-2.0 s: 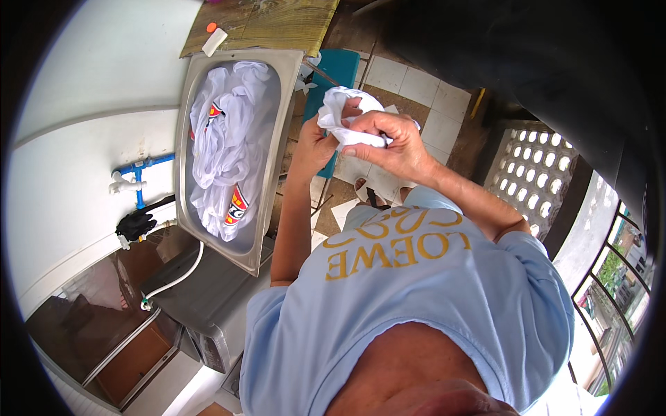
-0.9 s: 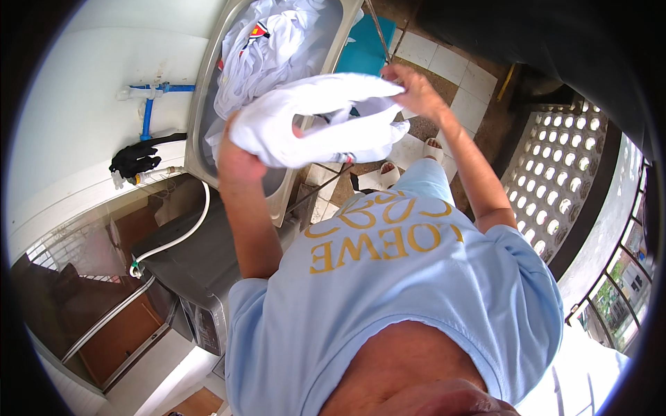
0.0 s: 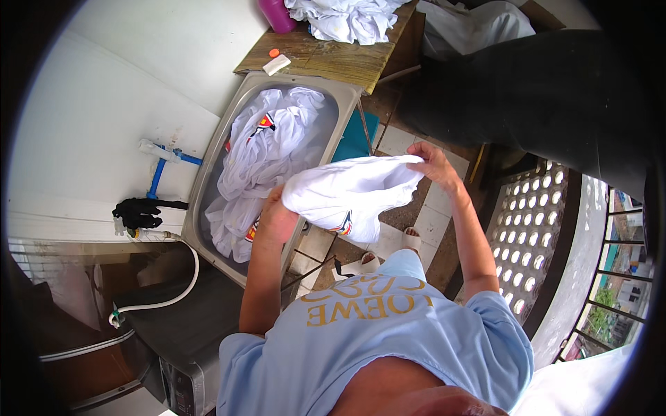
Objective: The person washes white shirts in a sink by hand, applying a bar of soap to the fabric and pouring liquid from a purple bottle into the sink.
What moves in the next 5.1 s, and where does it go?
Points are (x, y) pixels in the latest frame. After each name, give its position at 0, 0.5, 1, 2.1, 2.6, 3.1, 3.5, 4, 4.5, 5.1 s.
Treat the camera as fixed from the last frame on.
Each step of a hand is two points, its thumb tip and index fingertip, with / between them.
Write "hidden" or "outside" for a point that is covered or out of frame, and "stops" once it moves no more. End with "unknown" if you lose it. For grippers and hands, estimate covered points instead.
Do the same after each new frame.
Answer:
white Dickies T-shirt: (352, 193) (357, 207) (372, 206) (411, 150) (399, 150) (406, 145) (411, 136) (427, 115) (432, 116) (421, 141)
left hand: (292, 193)/(310, 179) (355, 198)/(359, 187) (353, 203)/(353, 189) (355, 134)/(352, 132) (325, 93)/(326, 84) (338, 72)/(337, 65) (348, 56)/(345, 51) (350, 80)/(347, 77) (372, 58)/(363, 55) (380, 64)/(380, 44)
right hand: (406, 165)/(406, 154) (371, 206)/(359, 209) (387, 187)/(364, 160) (512, 66)/(476, 69) (502, 44)/(472, 52) (512, 38)/(489, 46) (513, 36)/(498, 42) (501, 81)/(488, 81) (503, 107)/(483, 100) (453, 171)/(451, 135)

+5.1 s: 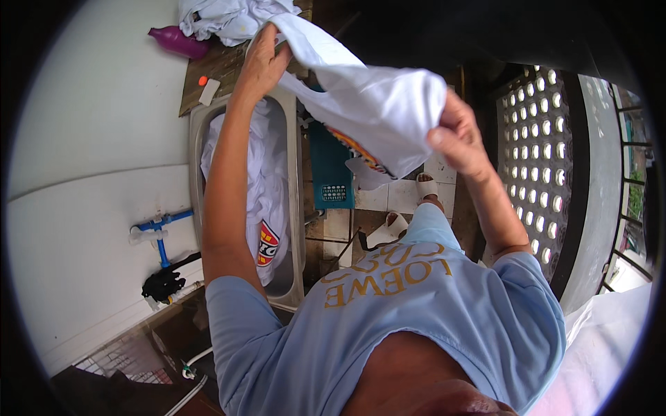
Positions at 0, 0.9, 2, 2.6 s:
white Dickies T-shirt: (375, 109) (362, 49) (364, 40) (410, 49)
left hand: (296, 41)/(287, 20) (328, 22)/(318, 10) (391, 106)/(379, 80) (480, 123)/(452, 77)
right hand: (420, 138)/(406, 91) outside outside outside

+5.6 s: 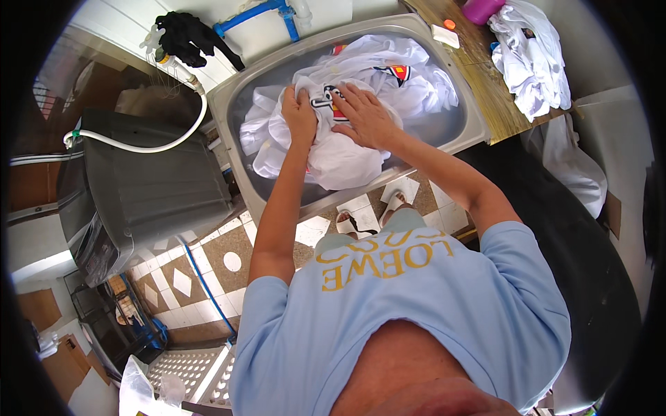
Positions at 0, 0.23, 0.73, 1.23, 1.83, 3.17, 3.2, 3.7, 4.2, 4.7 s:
white Dickies T-shirt: (343, 140) (337, 141) (329, 145) (347, 121) (341, 127) (321, 152) (321, 152) (328, 150) (328, 149) (325, 137)
purple plastic bottle: (482, 8) (482, 8) (482, 8) (482, 8) outside (337, 101) (336, 101) (338, 101) (340, 103) (385, 41)
left hand: (301, 89)/(304, 86) (304, 100)/(304, 99) (282, 118)/(288, 115) (308, 111)/(295, 98) (319, 123)/(301, 110) (280, 130)/(273, 119) (280, 130)/(274, 119) (287, 128)/(281, 118) (290, 125)/(281, 119) (258, 129)/(250, 123)
right hand: (334, 128)/(333, 94) (335, 133)/(331, 104) (343, 130)/(331, 126) (461, 15)/(485, 8) outside/(487, 2) (374, 106)/(332, 75) (374, 106)/(332, 75) (374, 104)/(333, 76) (377, 110)/(337, 79) (399, 77)/(388, 27)

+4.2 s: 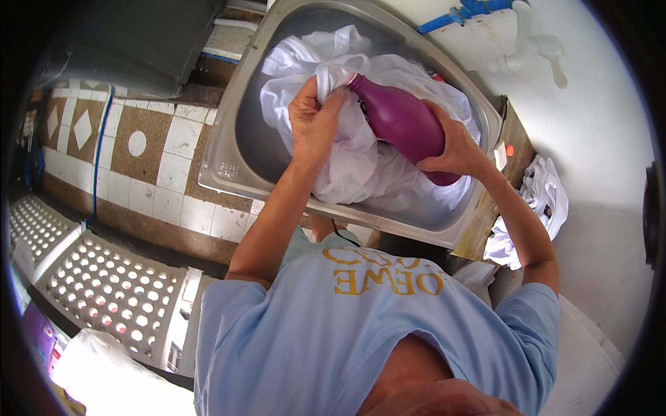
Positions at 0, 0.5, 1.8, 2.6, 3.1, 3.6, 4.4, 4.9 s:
white Dickies T-shirt: (347, 146) (350, 131) (378, 150) stops
white Dickies T-shirt: (541, 200) (541, 200) (537, 220) (514, 301) (482, 365) (432, 387) (434, 350) (448, 337)
purple plastic bottle: (406, 125) (496, 134) (545, 150) stops
left hand: (344, 90)/(344, 76) (307, 57)/(307, 42) (354, 66)/(353, 50) (528, 255)/(558, 239) (497, 312)/(507, 296) (447, 372)/(457, 356) (506, 352)/(508, 354) (544, 357)/(544, 357)
right hand: (423, 163)/(421, 101) (467, 163)/(498, 121) (539, 242)/(545, 243) unknown

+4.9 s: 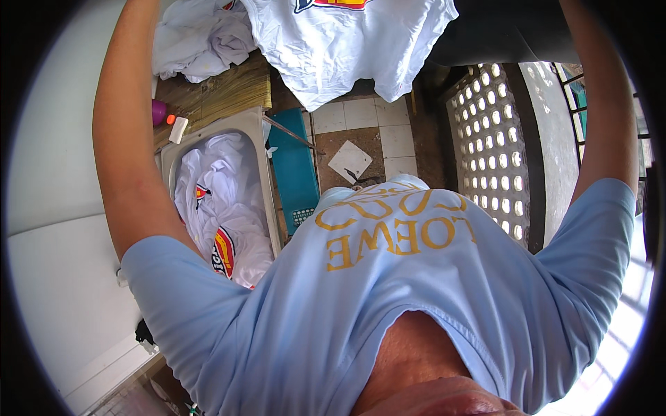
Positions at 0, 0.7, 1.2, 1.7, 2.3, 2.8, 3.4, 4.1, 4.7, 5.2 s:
white Dickies T-shirt: (349, 36) (340, 45) (355, 49) (330, 41) (312, 27) (321, 21) (362, 31) (299, 84) (247, 104) (238, 117)
left hand: outside (249, 8)/(253, 0) outside (230, 17)/(237, 12) (194, 1)/outside outside outside (246, 57)/(239, 43) (198, 106)/(202, 88) (187, 127)/(194, 129)
right hand: outside outside (329, 11)/outside outside outside outside outside (317, 77)/(328, 66) (264, 83)/(268, 84) (243, 78)/(248, 78)

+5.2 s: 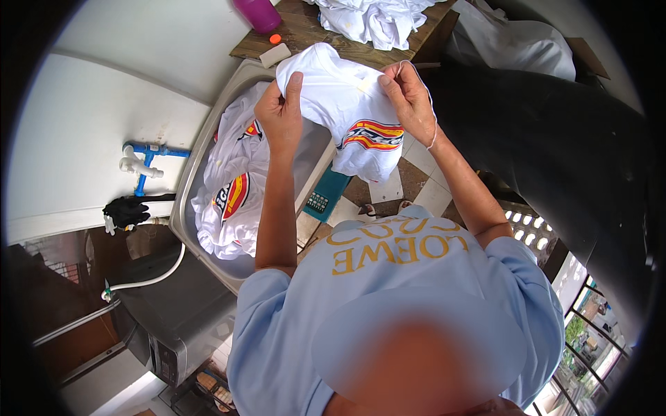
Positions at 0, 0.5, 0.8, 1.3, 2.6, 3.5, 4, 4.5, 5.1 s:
white Dickies T-shirt: (349, 109) (372, 105) (381, 108) (386, 112) (378, 123) (328, 113) (258, 136) (206, 103) (266, 138)
left hand: (297, 77)/(300, 81) (306, 109)/(320, 97) (302, 103)/(327, 91) (333, 76)/(351, 70) (332, 113)/(313, 91) outside unknown
right hand: (383, 80)/(387, 83) (398, 60)/(401, 61) (412, 62)/(413, 58) (421, 87)/(421, 85) (396, 98)/(385, 98) (394, 145)/(371, 109) (225, 52)/(217, 44) (243, 90)/(230, 74) (247, 121)/(246, 118)

